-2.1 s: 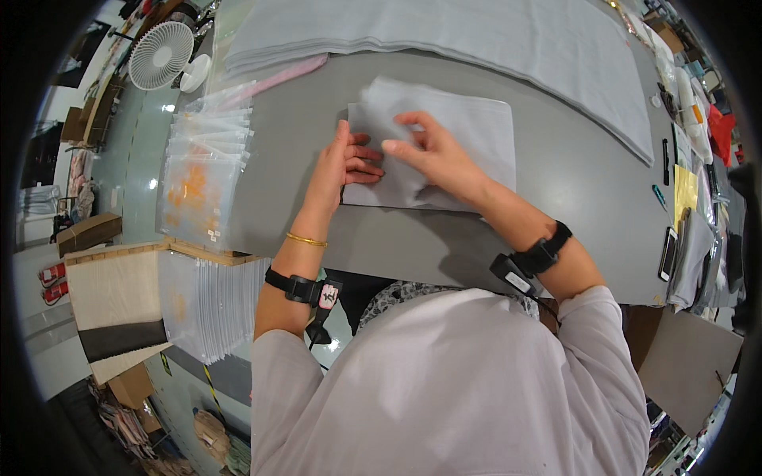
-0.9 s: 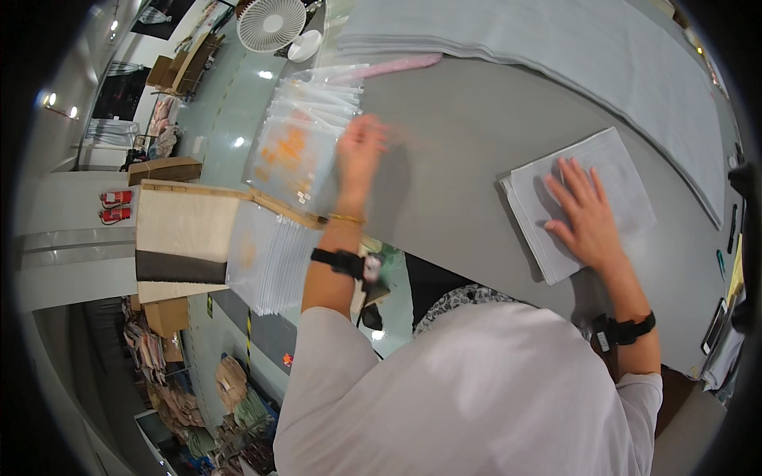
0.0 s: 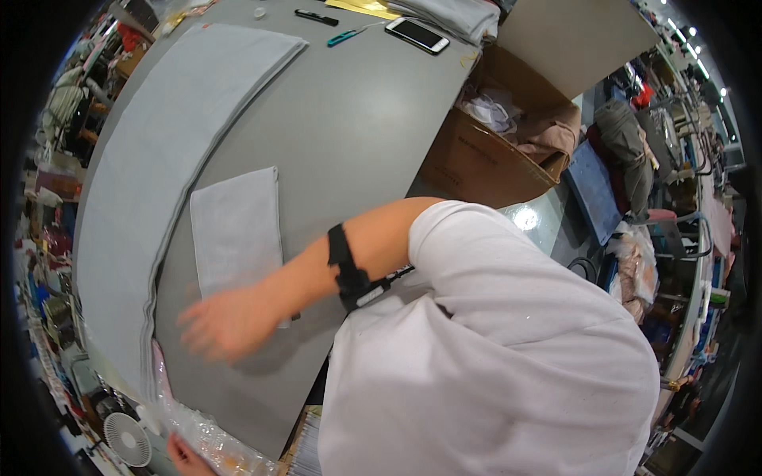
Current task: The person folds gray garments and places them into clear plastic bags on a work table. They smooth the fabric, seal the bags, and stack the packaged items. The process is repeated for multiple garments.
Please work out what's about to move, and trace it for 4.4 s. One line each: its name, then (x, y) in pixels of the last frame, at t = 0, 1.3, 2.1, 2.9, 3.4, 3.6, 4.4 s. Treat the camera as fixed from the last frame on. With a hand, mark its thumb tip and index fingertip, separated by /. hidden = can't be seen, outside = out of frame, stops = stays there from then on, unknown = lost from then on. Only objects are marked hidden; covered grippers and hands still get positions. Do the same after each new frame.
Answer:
light gray garment: (238, 238) (244, 256) (272, 241) (243, 291) (222, 305) (219, 308) (225, 312)
clear plastic bag with gold print: hidden hidden (224, 326) (232, 298) (217, 311) (216, 311) (222, 317)
left hand: (175, 438)/(171, 434) (165, 367)/(148, 365) (277, 308)/(268, 300) (339, 326)/(308, 306) (314, 300)/(268, 293) (319, 308)/(287, 297) (259, 332)/(226, 315)
right hand: (234, 360)/(213, 353) (253, 265)/(227, 239) (265, 264)/(247, 254) (285, 284)/(258, 296) (245, 309)/(227, 319) (274, 330)/(253, 339) (245, 271)/(208, 257)

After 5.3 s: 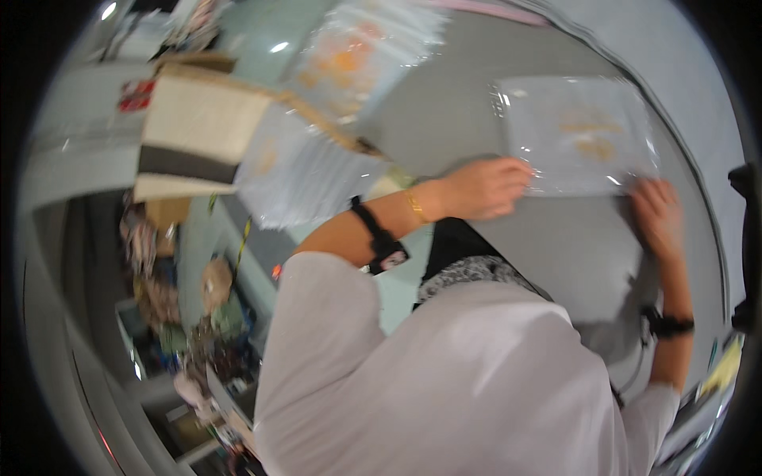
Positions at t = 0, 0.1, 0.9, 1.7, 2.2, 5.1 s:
light gray garment: (577, 136) (580, 136) (254, 150) hidden hidden hidden
clear plastic bag with gold print: (577, 136) (580, 136) (254, 150) hidden hidden hidden
light gray garment: (673, 77) (673, 77) (673, 77) (673, 77) (717, 111) hidden
left hand: (511, 201)/(511, 194) (514, 200)/(515, 193) (236, 196)/(239, 180) (310, 130)/(332, 135) (683, 146)/(681, 130) unknown
right hand: (634, 202)/(633, 190) (664, 201)/(662, 191) (643, 188)/(640, 195) (714, 249)/(717, 247) (729, 248)/(731, 243) unknown

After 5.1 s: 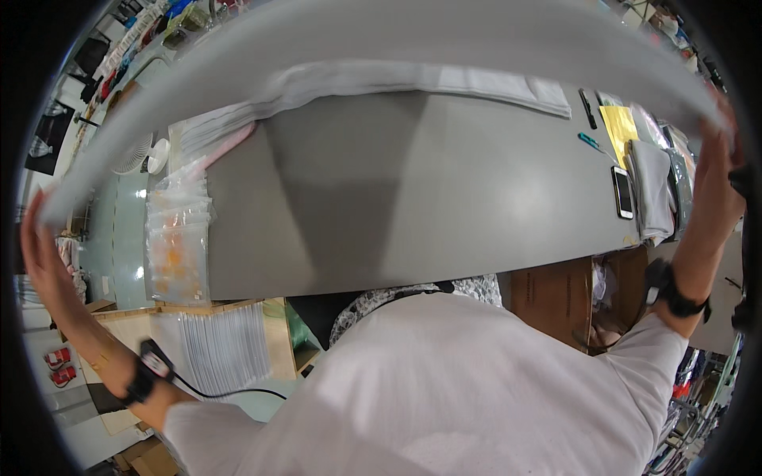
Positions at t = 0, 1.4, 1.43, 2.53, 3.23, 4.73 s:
light gray garment: (381, 30) (362, 174) (363, 168) (354, 173) (357, 178) (341, 154)
right hand: (670, 120)/(679, 124) (500, 150)/(509, 152) (492, 128)/(503, 134) (321, 169)/(331, 143) (387, 164)/(392, 122) (295, 237)/(277, 231)

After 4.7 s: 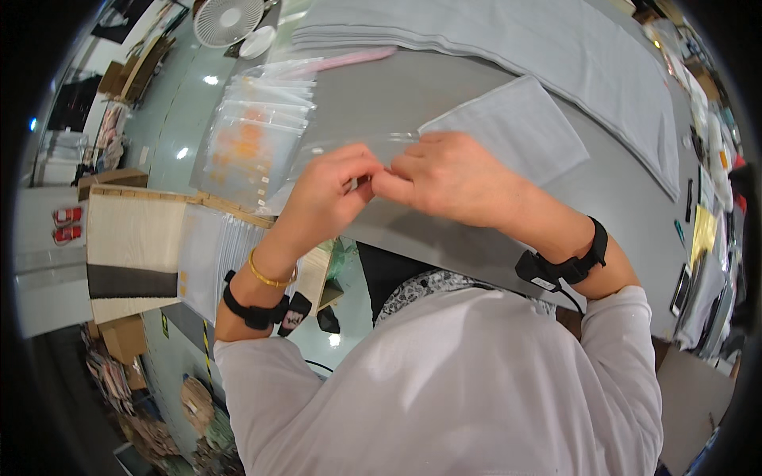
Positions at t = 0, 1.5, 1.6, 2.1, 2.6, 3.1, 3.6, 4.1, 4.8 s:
light gray garment: (512, 133) (505, 180) (532, 192) (506, 200) (463, 156) (456, 143) (464, 156) (459, 154) (455, 161)
clear plastic bag with gold print: (345, 155) (404, 114) (420, 132) (475, 138) (454, 147) (453, 144) (461, 158) (455, 156) (449, 162)
left hand: (364, 182)/(371, 178) (444, 170)/(438, 141) (443, 182)/(444, 159) (450, 171)/(476, 147) (494, 272)/(504, 233) (490, 257)/(486, 206) (438, 174)/(445, 142) (443, 184)/(456, 144) (456, 209)/(481, 179)
right hand: (420, 191)/(406, 177) (476, 187)/(474, 160) (507, 189)/(505, 165) (462, 211)/(469, 171) (489, 202)/(473, 175) (469, 205)/(450, 168) (463, 237)/(438, 194) (427, 255)/(409, 211) (483, 235)/(473, 194)

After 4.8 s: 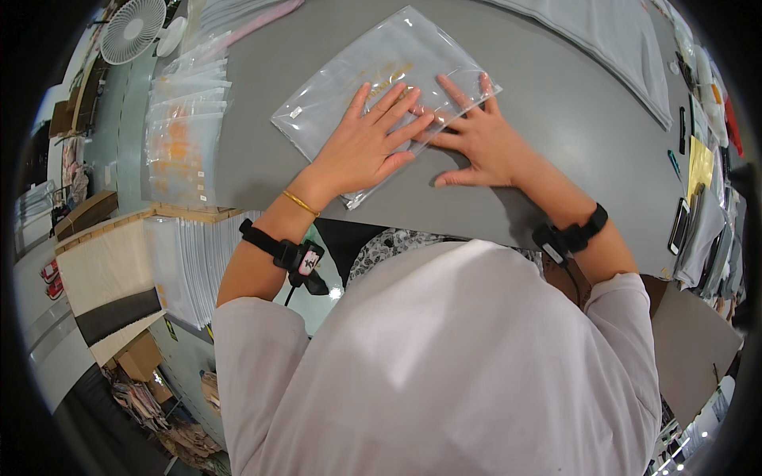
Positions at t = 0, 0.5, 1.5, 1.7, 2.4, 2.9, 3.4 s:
light gray garment: (387, 105) (377, 102) (390, 107) (338, 132) (176, 262) (177, 263) hidden
clear plastic bag with gold print: (387, 105) (377, 102) (390, 107) (338, 132) (176, 262) (177, 263) hidden
light gray garment: (583, 26) (583, 26) (583, 26) (583, 26) (583, 26) (583, 26) outside
left hand: (406, 156)/(429, 117) (382, 178)/(393, 155) (366, 213)/(358, 203) (369, 184)/(365, 153) (171, 316)/(165, 301) (176, 265)/(163, 257) (189, 210)/(176, 197)
right hand: (441, 180)/(423, 135) (442, 129)/(444, 73) (516, 104)/(507, 95) (458, 132)/(446, 121) (484, 75)/(484, 75) (482, 82)/(485, 80) (564, 45)/(569, 40)

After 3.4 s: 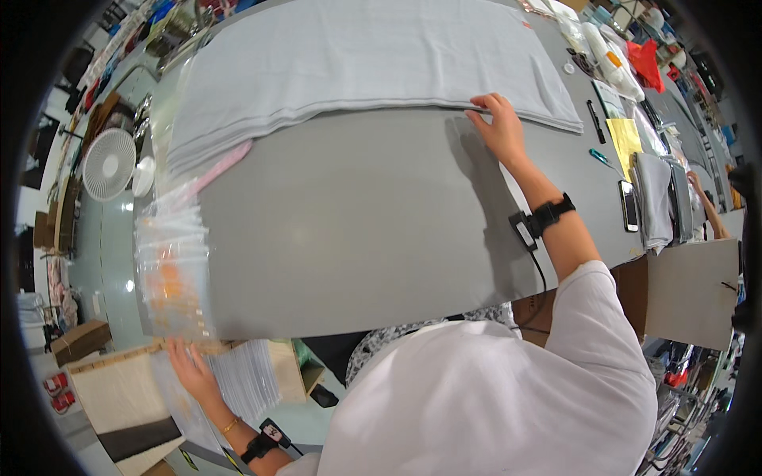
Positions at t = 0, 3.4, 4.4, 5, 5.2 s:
light gray garment: (363, 54) (353, 12) (383, 202) (371, 195) (374, 186)

